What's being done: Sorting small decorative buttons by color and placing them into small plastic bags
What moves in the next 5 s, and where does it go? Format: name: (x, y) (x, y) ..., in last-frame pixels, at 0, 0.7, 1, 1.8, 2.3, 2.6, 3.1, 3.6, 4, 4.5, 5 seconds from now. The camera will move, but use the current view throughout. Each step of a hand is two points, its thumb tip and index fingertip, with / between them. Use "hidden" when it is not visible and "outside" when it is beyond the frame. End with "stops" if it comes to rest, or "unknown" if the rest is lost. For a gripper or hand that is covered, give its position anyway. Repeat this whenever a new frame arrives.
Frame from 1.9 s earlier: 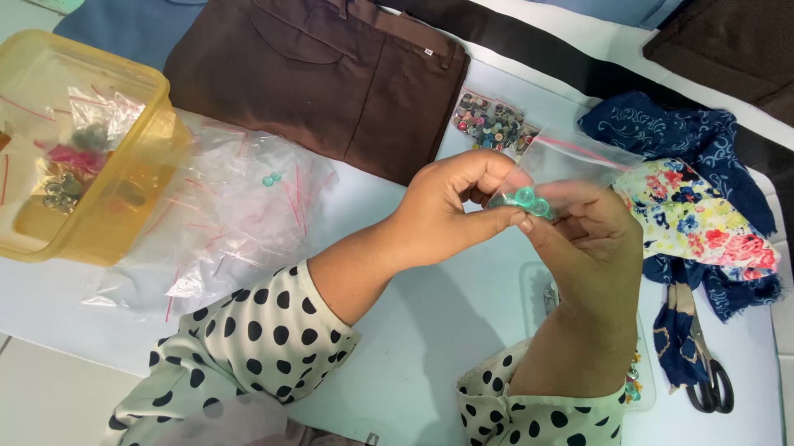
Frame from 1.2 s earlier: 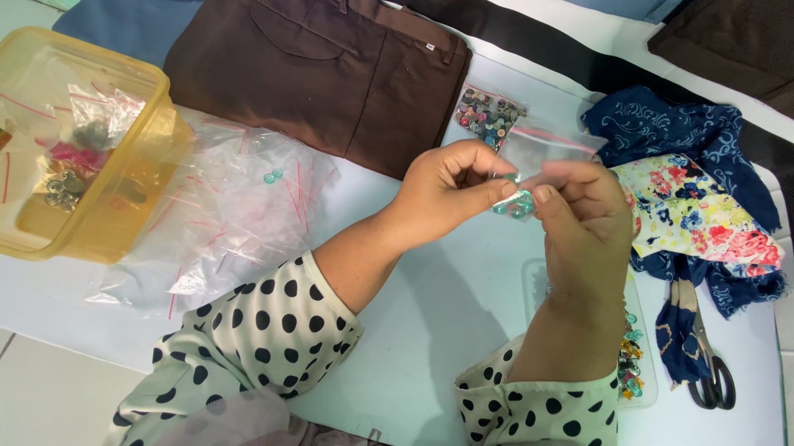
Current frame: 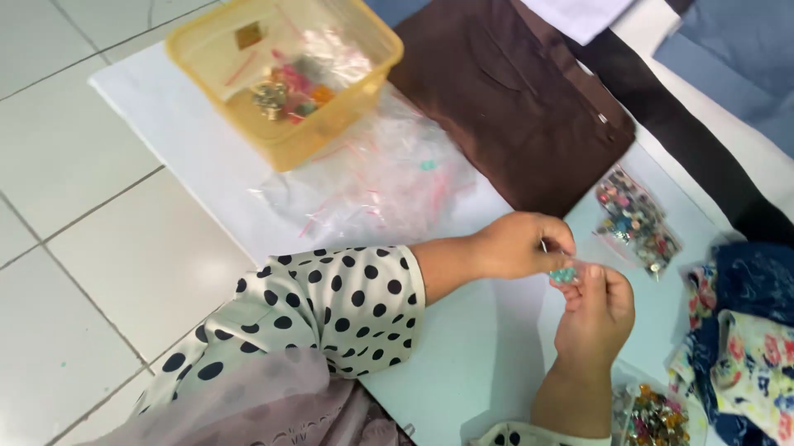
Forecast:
small zip bag of teal buttons: (568, 270) (369, 46) (311, 78) (311, 78) (311, 78) (311, 78) (311, 78) hidden hidden hidden hidden
small empty clear zip bag: hidden hidden hidden hidden (425, 214) (436, 213) (544, 326) (544, 324) (545, 330) (549, 328) (550, 301)
left hand: (568, 264)/(572, 254) (307, 25)/(307, 17) (259, 3)/outside (361, 284)/(374, 263) (418, 239)/(427, 200) (431, 228)/(439, 192) (533, 317)/(533, 318) (536, 314)/(533, 315) (542, 325)/(545, 326) (538, 324)/(538, 321) (538, 287)/(547, 295)
right hand: (596, 268)/(591, 269) (364, 52)/(367, 49) (360, 53)/(383, 21) (415, 250)/(418, 236) (436, 208)/(444, 193) (447, 201)/(449, 203) (554, 338)/(551, 337) (547, 345)/(561, 330) (542, 343)/(549, 348) (586, 352)/(588, 339) (541, 344)/(551, 330)

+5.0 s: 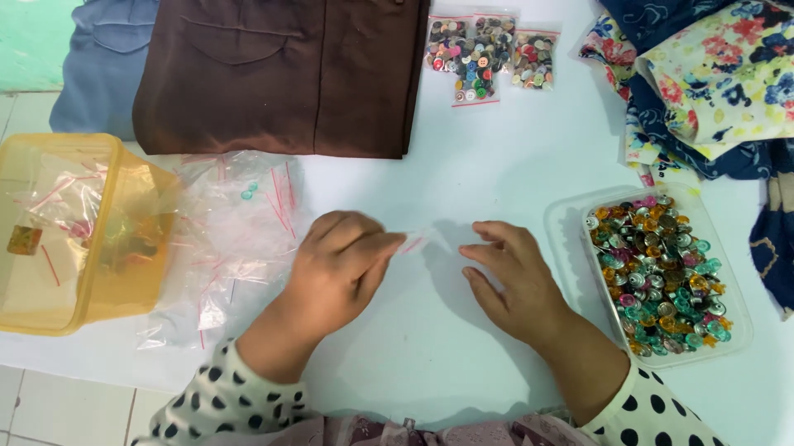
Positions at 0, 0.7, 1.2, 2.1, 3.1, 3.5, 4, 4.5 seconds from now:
left hand: (390, 239)/(401, 241) (258, 312)/(217, 277) (393, 352)/(404, 322) (595, 335)/(611, 335) (583, 363)/(620, 339) (583, 363)/(620, 340) (586, 359)/(619, 335) (623, 368)/(638, 309)
right hand: (469, 267)/(461, 250) (317, 302)/(306, 299) (570, 277)/(553, 257) (720, 247)/(717, 235) (601, 280)/(589, 237) (703, 291)/(657, 287) (693, 301)/(643, 286) (695, 297)/(652, 280)

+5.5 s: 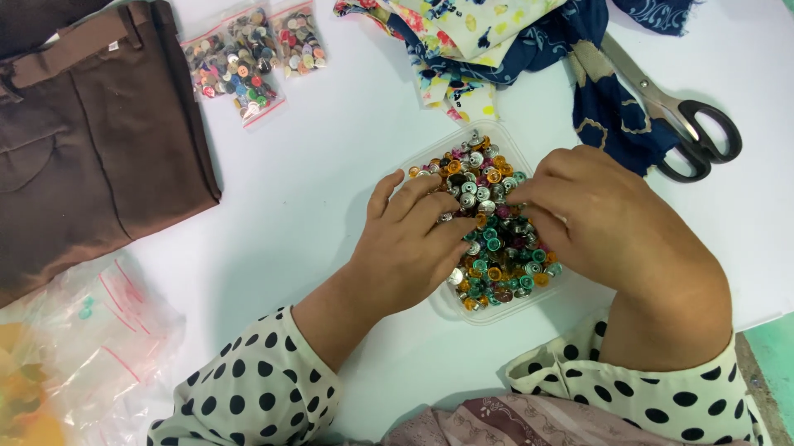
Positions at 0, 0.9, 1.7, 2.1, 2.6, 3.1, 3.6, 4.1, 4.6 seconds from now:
left hand: (466, 240)/(471, 225) (468, 218)/(468, 229) (323, 322)/(315, 318) (335, 321)/(327, 303) (330, 328)/(321, 304) (327, 308)/(314, 284) (331, 322)/(326, 299) (335, 329)/(319, 307) (336, 330)/(328, 302)
right hand: (533, 203)/(507, 202) (516, 217)/(498, 213) (382, 292)/(383, 292) (316, 315)/(322, 320) (311, 320)/(318, 321) (308, 307)/(313, 307) (314, 326)/(312, 324) (468, 218)/(450, 211) (447, 223)/(437, 225)

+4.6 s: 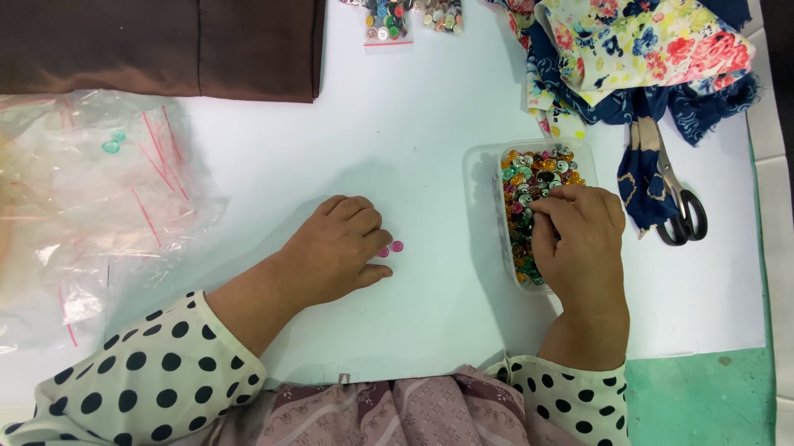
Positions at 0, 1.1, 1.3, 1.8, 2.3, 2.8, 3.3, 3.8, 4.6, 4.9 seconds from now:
left hand: (386, 269)/(380, 242) (402, 279)/(394, 247) (405, 272)/(399, 239) (410, 274)/(402, 244) (411, 278)/(400, 248) (416, 285)/(404, 256) (414, 283)/(406, 251) (421, 286)/(405, 258) stops
right hand: (542, 208)/(536, 207) (563, 201)/(544, 196) (555, 201)/(537, 199) (565, 205)/(537, 198) (562, 204)/(540, 194) (545, 200)/(527, 198) (535, 209)/(519, 205) (537, 206)/(520, 205) (542, 211)/(526, 210) (564, 210)/(549, 209)

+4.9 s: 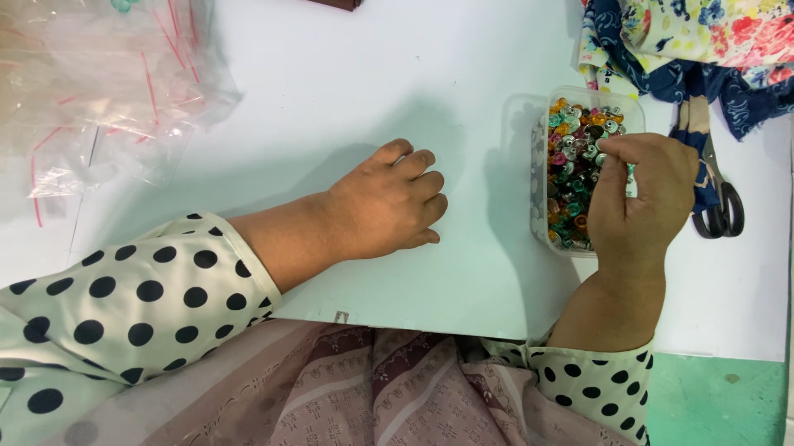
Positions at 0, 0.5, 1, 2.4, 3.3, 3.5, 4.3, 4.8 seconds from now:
pink button: hidden hidden hidden hidden (562, 191) (497, 184) (459, 213) (492, 224)
left hand: (434, 234)/(425, 203) (508, 199)/(499, 196) (575, 157)/(559, 171) (580, 174)/(592, 185) (550, 195)/(562, 188) (484, 183)/(501, 181) (454, 205)/(458, 204) (487, 222)/(487, 217)
right hand: (619, 148)/(603, 145) (613, 164)/(588, 161) (583, 195)/(584, 177) (618, 233)/(609, 218) (632, 197)/(631, 183) (638, 191)/(630, 183) (618, 225)/(611, 212) (615, 226)/(615, 215)

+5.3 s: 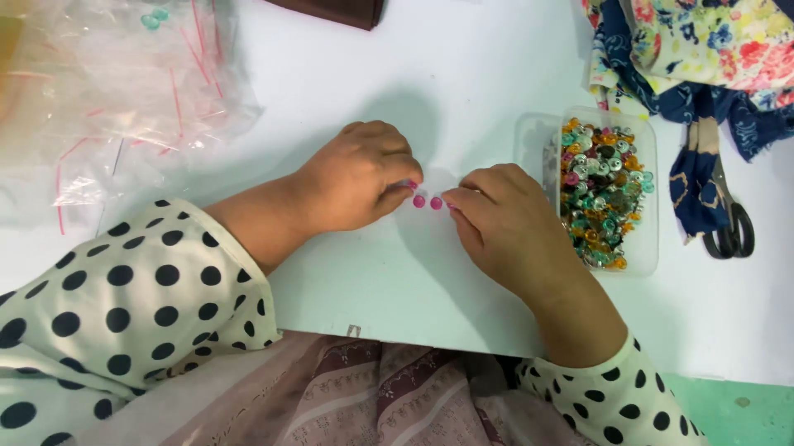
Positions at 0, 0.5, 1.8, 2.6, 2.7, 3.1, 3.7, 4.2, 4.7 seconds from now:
pink button: (419, 201) (419, 201) (419, 201) (419, 201) (419, 201) (419, 201) (419, 201) (412, 190) (406, 193)
pink button: (534, 217) (430, 191) hidden hidden hidden (405, 176) (405, 176) (413, 191) (412, 190)
pink button: hidden hidden hidden (549, 164) (496, 159) (399, 156) (394, 182) (397, 190) (391, 187)
pink button: hidden hidden hidden hidden (609, 181) (414, 167) (415, 172) (428, 186) (425, 191)
left hand: (407, 188)/(408, 181) (397, 186)/(398, 179) (555, 165)/(557, 166) (536, 164)/(545, 156) (485, 163)/(490, 150) (395, 161)/(393, 152) (388, 186)/(383, 175) (389, 201)/(390, 184) (389, 201)/(385, 179)
right hand: (455, 206)/(451, 202) (451, 188)/(427, 182) (598, 189)/(596, 174) (622, 170)/(625, 174) (606, 177)/(615, 172) (423, 166)/(419, 158) (421, 175)/(417, 169) (412, 200)/(418, 174) (414, 201)/(410, 180)

